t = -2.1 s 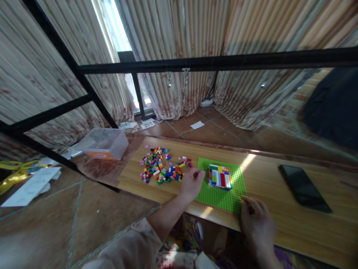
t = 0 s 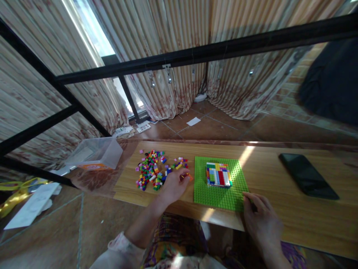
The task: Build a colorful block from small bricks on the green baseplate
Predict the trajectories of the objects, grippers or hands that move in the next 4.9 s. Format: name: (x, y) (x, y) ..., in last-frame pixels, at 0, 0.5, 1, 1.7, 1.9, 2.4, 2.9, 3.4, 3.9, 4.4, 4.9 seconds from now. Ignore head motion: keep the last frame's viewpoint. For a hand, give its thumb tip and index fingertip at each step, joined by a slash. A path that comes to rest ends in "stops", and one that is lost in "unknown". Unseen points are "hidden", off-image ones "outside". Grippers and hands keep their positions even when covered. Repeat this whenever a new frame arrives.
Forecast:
long yellow brick: (178, 167) (178, 167) hidden hidden hidden (190, 173) (203, 188) (202, 203) hidden hidden hidden
small purple brick: hidden hidden hidden hidden hidden (193, 174) (207, 189) (216, 198) (212, 181) stops
left hand: (188, 177)/(192, 174) (181, 179)/(182, 176) (180, 166)/(181, 165) (178, 163)/(178, 162) (178, 162)/(179, 161) (193, 174)/(193, 168) (208, 192)/(209, 189) (205, 198)/(206, 197) (209, 195)/(213, 183) stops
right hand: (246, 198)/(243, 194) (245, 198)/(244, 194) (246, 198)/(243, 195) (245, 197)/(243, 193) (245, 198)/(243, 193) (245, 196)/(243, 192) (209, 197)/(206, 195) (218, 202)/(214, 200) (215, 183)/(212, 181) (217, 185)/(214, 181) (218, 189)/(213, 183)

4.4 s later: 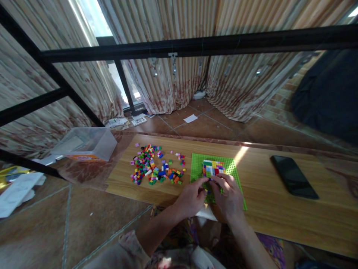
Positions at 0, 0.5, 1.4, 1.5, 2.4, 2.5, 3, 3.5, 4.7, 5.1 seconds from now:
long yellow brick: hidden hidden (204, 200) (205, 201) (204, 193) (204, 193) hidden hidden hidden (165, 183)
left hand: (207, 192)/(211, 180) (206, 192)/(210, 180) (205, 198)/(210, 190) (203, 198)/(209, 190) (204, 192)/(207, 178) (204, 191)/(208, 179) (203, 193)/(209, 179) (197, 195)/(201, 186) (177, 188)/(181, 180) (199, 192)/(204, 178)
right hand: (212, 182)/(210, 178) (214, 186)/(208, 180) (208, 194)/(205, 196) (210, 196)/(206, 199) (208, 178)/(209, 178) (208, 179)/(209, 179) (211, 187)/(207, 179) (208, 187)/(208, 178) (197, 189)/(193, 187) (208, 180)/(204, 178)

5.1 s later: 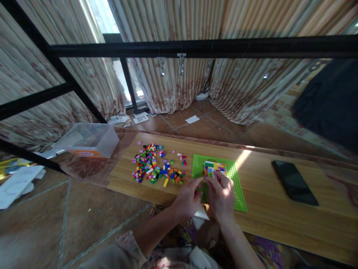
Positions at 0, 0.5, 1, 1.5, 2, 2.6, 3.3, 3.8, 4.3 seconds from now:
long yellow brick: (166, 182) (166, 182) (166, 182) (166, 182) (166, 182) (166, 182) (186, 174) (205, 170) (206, 170)
left hand: (200, 193)/(205, 179) (203, 195)/(208, 179) (203, 196)/(208, 180) (185, 191)/(189, 179) (162, 173)/(165, 171) (160, 172)/(163, 169) (185, 177)/(188, 174) (203, 171)/(206, 170) (207, 171)/(206, 168)
right hand: (209, 181)/(205, 179) (210, 182)/(206, 178) (210, 188)/(206, 179) (211, 187)/(207, 178) (233, 185)/(231, 181) (234, 189)/(231, 186) (232, 189)/(229, 186) stops

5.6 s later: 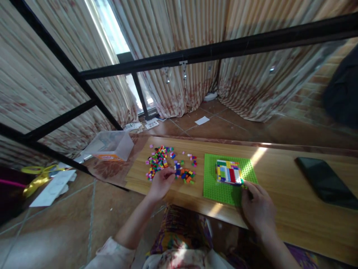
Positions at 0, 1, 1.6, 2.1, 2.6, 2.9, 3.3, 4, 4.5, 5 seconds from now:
left hand: (174, 176)/(177, 174) (187, 175)/(189, 175) (217, 175)/(223, 177) (218, 176)/(221, 173) (219, 176)/(221, 172) (218, 172)/(219, 172) (220, 173)/(218, 173) (218, 172)/(219, 172) (218, 174)/(217, 170) (219, 176)/(217, 170)

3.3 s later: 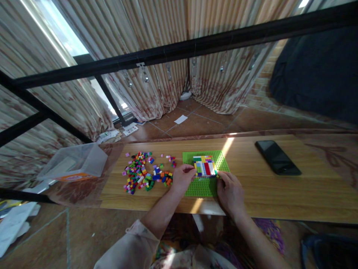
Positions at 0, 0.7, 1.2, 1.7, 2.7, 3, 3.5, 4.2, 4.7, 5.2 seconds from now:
blue brick: hidden hidden hidden hidden hidden hidden hidden (156, 175) (190, 158) (189, 157)
left hand: (197, 170)/(196, 170) (195, 169)/(196, 169) (196, 172)/(194, 168) (197, 172)/(195, 167) (202, 172)/(196, 169) (203, 173)/(195, 170) (181, 177)/(181, 173) (156, 178)/(159, 175) (190, 160)/(193, 159) (189, 158)/(191, 158)

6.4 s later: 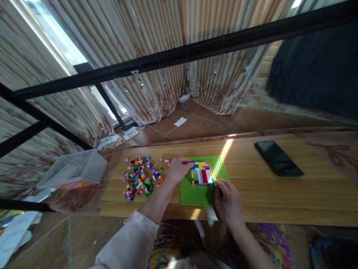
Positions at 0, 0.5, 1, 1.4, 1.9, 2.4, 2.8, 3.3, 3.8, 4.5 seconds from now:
blue brick with white piece: hidden hidden hidden hidden (157, 176) (157, 176) (159, 173) (178, 181) (191, 189) (179, 186)
blue brick: hidden hidden hidden hidden hidden hidden hidden (180, 177) (194, 186) (204, 184)
left hand: (192, 164)/(193, 164) (194, 165)/(194, 161) (194, 165)/(195, 162) (173, 163)/(177, 160) (153, 180)/(160, 175) (156, 178)/(160, 174) (160, 174)/(160, 173) (178, 176)/(181, 183) (194, 188)/(195, 188) (181, 183)/(183, 185)
right hand: (217, 188)/(212, 182) (217, 188)/(212, 182) (216, 188)/(212, 183) (216, 188)/(213, 183) (216, 189)/(216, 183) (216, 189)/(215, 183) (216, 189)/(215, 183) (202, 187)/(201, 178) (195, 190)/(196, 184) (204, 186)/(205, 182)

